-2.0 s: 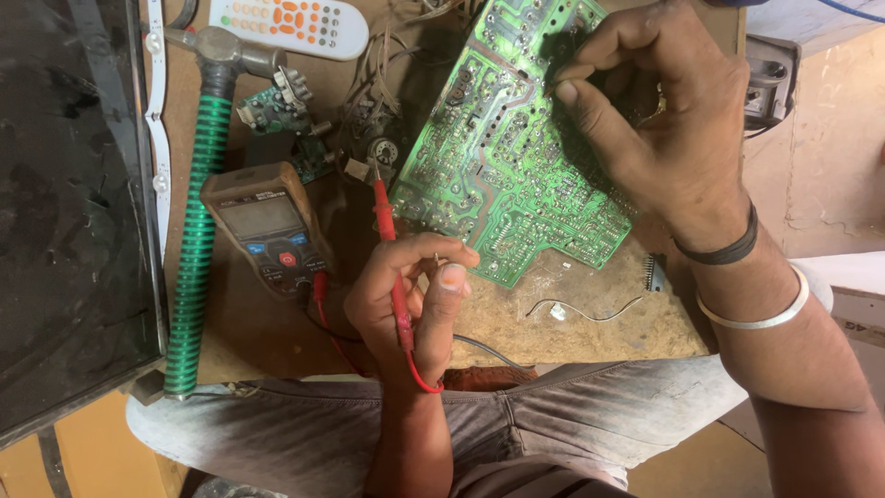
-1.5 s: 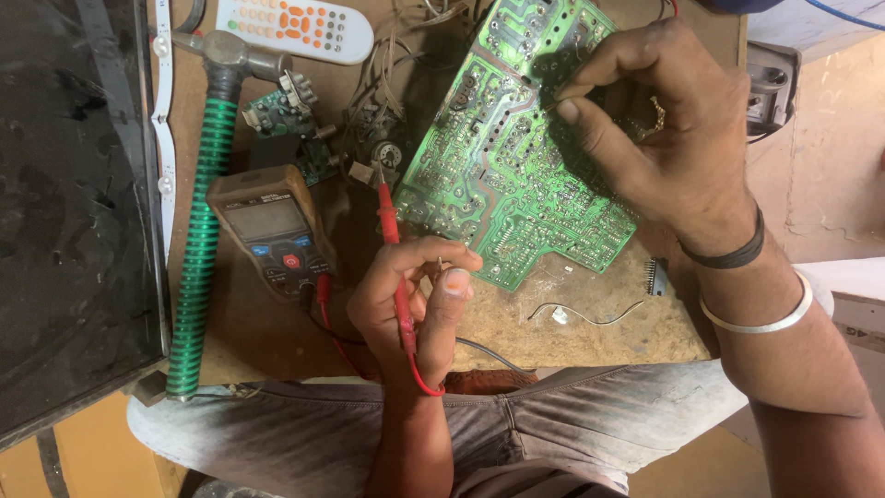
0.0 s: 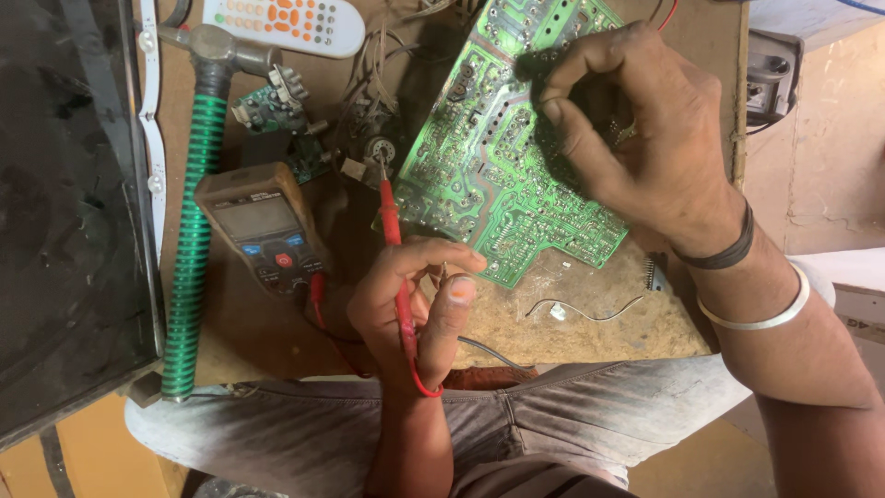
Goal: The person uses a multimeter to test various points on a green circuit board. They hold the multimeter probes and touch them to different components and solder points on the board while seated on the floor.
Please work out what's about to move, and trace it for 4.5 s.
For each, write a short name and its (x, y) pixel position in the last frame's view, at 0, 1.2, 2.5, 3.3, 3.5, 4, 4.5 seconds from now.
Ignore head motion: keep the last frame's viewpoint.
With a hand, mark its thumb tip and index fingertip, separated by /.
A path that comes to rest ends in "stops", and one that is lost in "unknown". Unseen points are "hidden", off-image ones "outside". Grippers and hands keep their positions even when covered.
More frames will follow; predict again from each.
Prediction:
left hand: (463, 285)/(456, 253) (478, 293)/(463, 255) (469, 262)/(438, 249) (467, 258)/(446, 250) (469, 262)/(445, 254) (471, 259)/(454, 255) (458, 268)/(440, 262)
right hand: (556, 99)/(586, 82) (554, 121)/(563, 117) (478, 253)/(507, 209) (477, 242)/(506, 207) (480, 253)/(513, 217) (487, 247)/(515, 213) (488, 263)/(483, 247)

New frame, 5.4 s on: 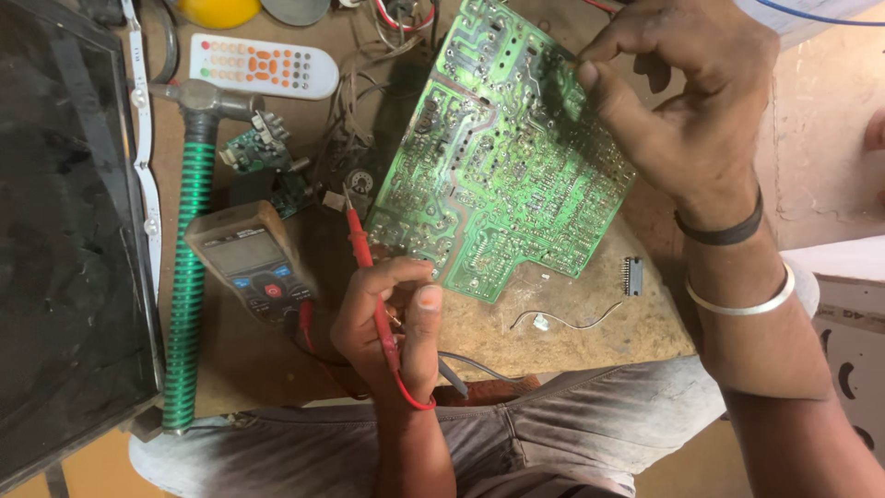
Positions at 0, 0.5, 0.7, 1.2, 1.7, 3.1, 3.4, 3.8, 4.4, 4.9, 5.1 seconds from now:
red multimeter probe: (372, 288) (374, 288) (376, 288) (378, 286) (336, 238) (371, 62) (378, 60) (378, 68) (389, 77) (365, 95) (366, 45)
black multimeter probe: (445, 371) (447, 369) (448, 369) (454, 372) (419, 332) hidden hidden hidden hidden (389, 260) (391, 258)
left hand: (433, 288)/(418, 270) (433, 289)/(421, 270) (435, 289)/(422, 270) (434, 287)/(422, 269) (389, 247)/(369, 233) (440, 81)/(433, 69) (447, 78)/(438, 61) (443, 74)/(435, 69) (463, 57)/(451, 65) (408, 71)/(434, 84) (346, 74)/(427, 86)
right hand: (592, 74)/(601, 76) (535, 134)/(556, 130) (531, 131)/(547, 124) (528, 139)/(545, 131) (550, 98)/(579, 71) (535, 88)/(519, 66) (519, 95)/(514, 79) (502, 115)/(503, 100) (492, 116)/(506, 102) (519, 155)/(523, 152) (438, 292)/(407, 278)

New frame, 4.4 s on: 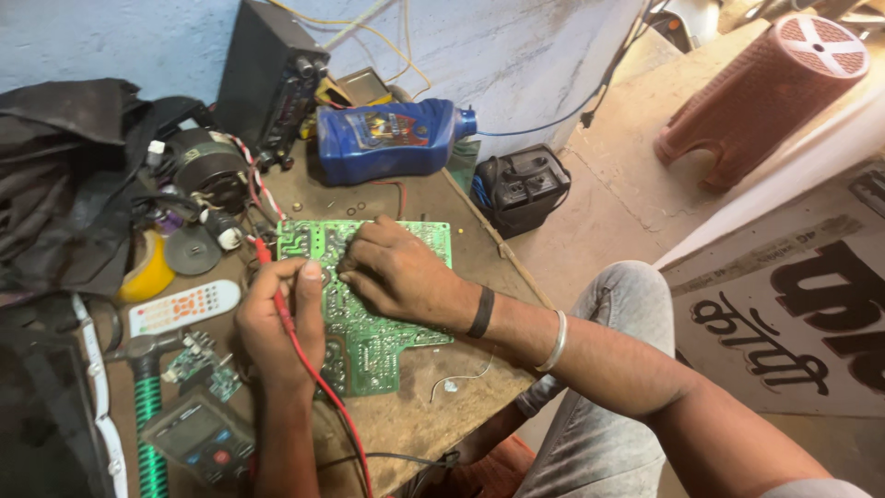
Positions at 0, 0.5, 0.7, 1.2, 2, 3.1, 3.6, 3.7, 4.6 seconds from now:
red multimeter probe: (278, 295) (271, 309) (259, 287) (259, 306) (252, 331) (293, 340) (277, 347) stops
black multimeter probe: hidden (323, 395) (318, 391) (306, 375) (386, 287) (384, 295) (377, 281) (372, 279) (384, 276)
left hand: (312, 266)/(312, 271) (285, 287)/(310, 283) (249, 307)/(305, 286) (188, 351)/(294, 293) (263, 313)/(279, 294) (300, 309)/(298, 298) (281, 315)/(282, 302) (279, 314)/(280, 302) (283, 314)/(289, 302)
right hand: (347, 282)/(351, 272) (370, 294)/(369, 292) (372, 402)/(344, 402) (367, 411)/(337, 405) (378, 285)/(375, 270) (379, 298)/(359, 277) (368, 283)/(353, 265) (360, 278)/(348, 261) (358, 277)/(352, 258)

